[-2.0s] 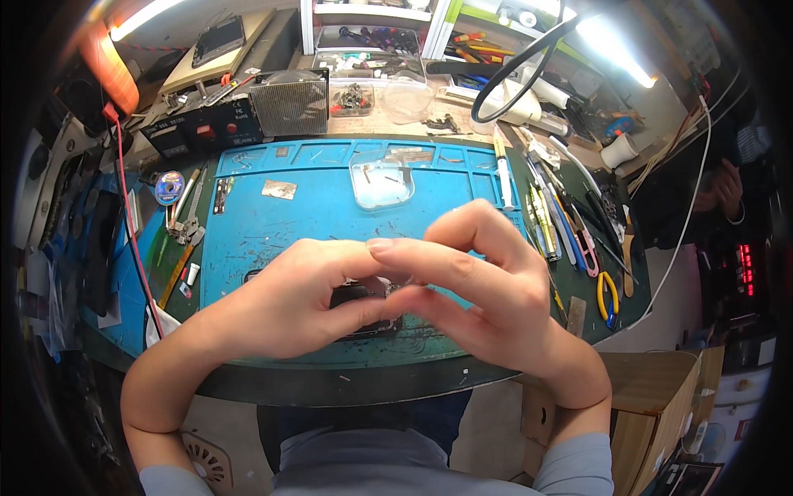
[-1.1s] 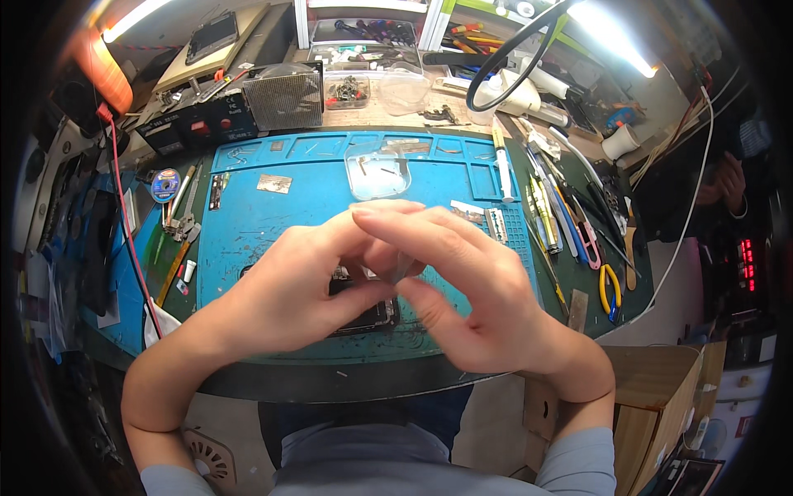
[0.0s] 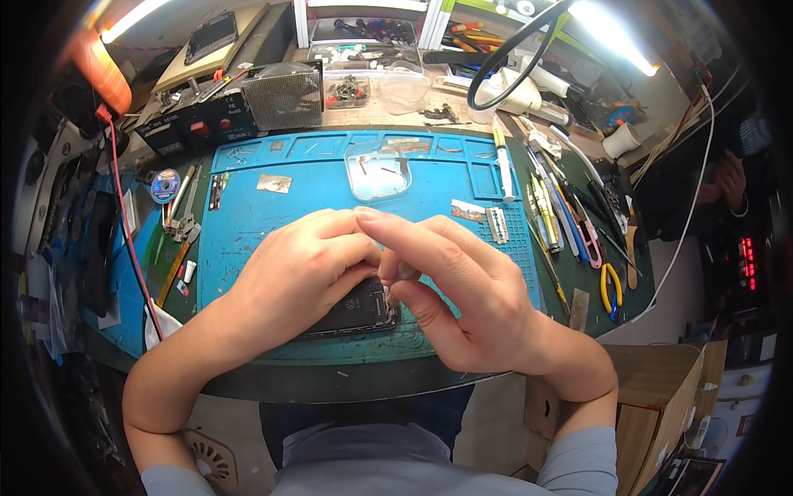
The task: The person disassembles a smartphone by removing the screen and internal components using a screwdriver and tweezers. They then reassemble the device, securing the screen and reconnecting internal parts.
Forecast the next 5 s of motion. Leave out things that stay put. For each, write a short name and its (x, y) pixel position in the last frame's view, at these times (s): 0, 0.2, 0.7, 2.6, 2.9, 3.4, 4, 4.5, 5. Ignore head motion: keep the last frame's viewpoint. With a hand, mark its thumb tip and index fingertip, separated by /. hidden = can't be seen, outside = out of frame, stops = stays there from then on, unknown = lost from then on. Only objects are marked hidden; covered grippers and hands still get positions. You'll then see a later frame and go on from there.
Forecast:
silver precision screwdriver: (405, 269) (404, 269) (397, 282) (384, 300) (402, 289) (429, 265) (411, 283) (407, 291) hidden
left hand: (367, 273)/(371, 263) (364, 274)/(368, 264) (371, 316)/(371, 297) (393, 316)/(423, 223) (394, 313)/(422, 231) (379, 297)/(370, 281) (370, 281)/(377, 268) (367, 320)/(378, 307) (365, 320)/(375, 309)
right hand: (401, 281)/(362, 217) (400, 278)/(362, 216) (397, 289)/(356, 242) (404, 320)/(361, 266) (394, 314)/(358, 251) (430, 265)/(427, 179) (402, 290)/(372, 233) (405, 299)/(368, 240) (398, 308)/(355, 276)

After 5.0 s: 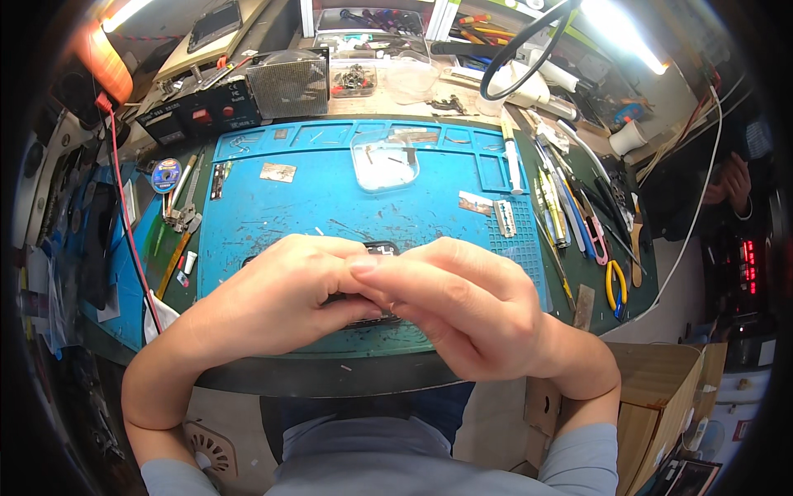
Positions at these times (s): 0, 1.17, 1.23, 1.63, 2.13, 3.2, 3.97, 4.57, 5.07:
silver precision screwdriver: hidden hidden hidden (392, 303) (448, 262) (430, 222) (415, 216) (391, 212) (408, 200)
left hand: (369, 313)/(380, 302) (406, 329)/(432, 232) (403, 334)/(428, 235) (404, 325)/(423, 233) (379, 288)/(373, 275) (345, 240)/(358, 227) (357, 260)/(371, 244) (376, 246)/(386, 209) (391, 241)/(399, 188)
right hand: (404, 301)/(361, 267) (399, 325)/(356, 281) (398, 323)/(354, 275) (402, 308)/(356, 257) (447, 263)/(448, 181) (423, 222)/(415, 154) (405, 218)/(385, 151) (395, 225)/(358, 174) (394, 207)/(365, 149)

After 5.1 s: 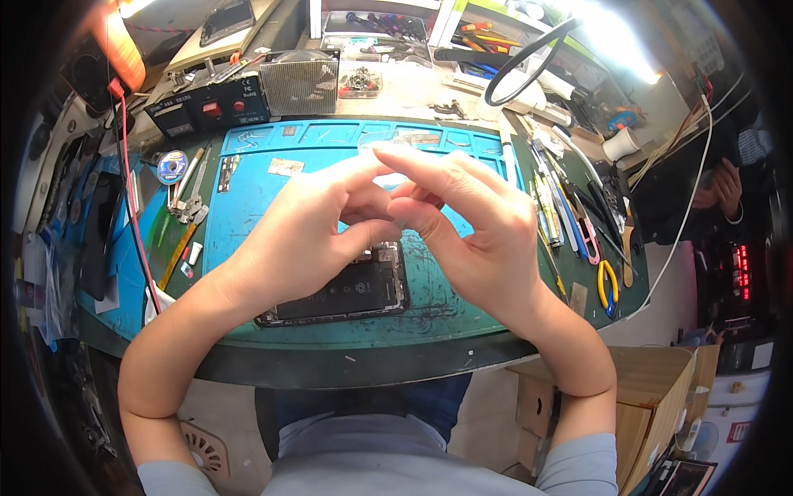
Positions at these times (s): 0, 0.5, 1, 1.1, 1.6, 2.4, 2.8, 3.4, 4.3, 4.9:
silver precision screwdriver: (415, 196) (414, 191) (409, 196) (409, 195) (411, 192) (437, 189) (467, 180) (483, 211) stops
slim metal pry knife: hidden hidden hidden hidden hidden hidden hidden (540, 221) (485, 346) (438, 361)
left hand: (396, 235)/(404, 186) (388, 235)/(399, 186) (386, 236)/(398, 162) (393, 236)/(407, 165) (390, 243)/(405, 179) (381, 245)/(376, 227) (377, 267)/(387, 253) (367, 306)/(389, 220) (364, 303)/(382, 236) (362, 296)/(382, 233)
right hand: (402, 202)/(379, 146) (404, 204)/(377, 147) (391, 211)/(367, 152) (394, 208)/(381, 140) (399, 217)/(382, 136) (430, 193)/(430, 115) (467, 176)/(482, 100) (533, 181)/(537, 175) (452, 366)/(458, 323) (418, 338)/(416, 318)

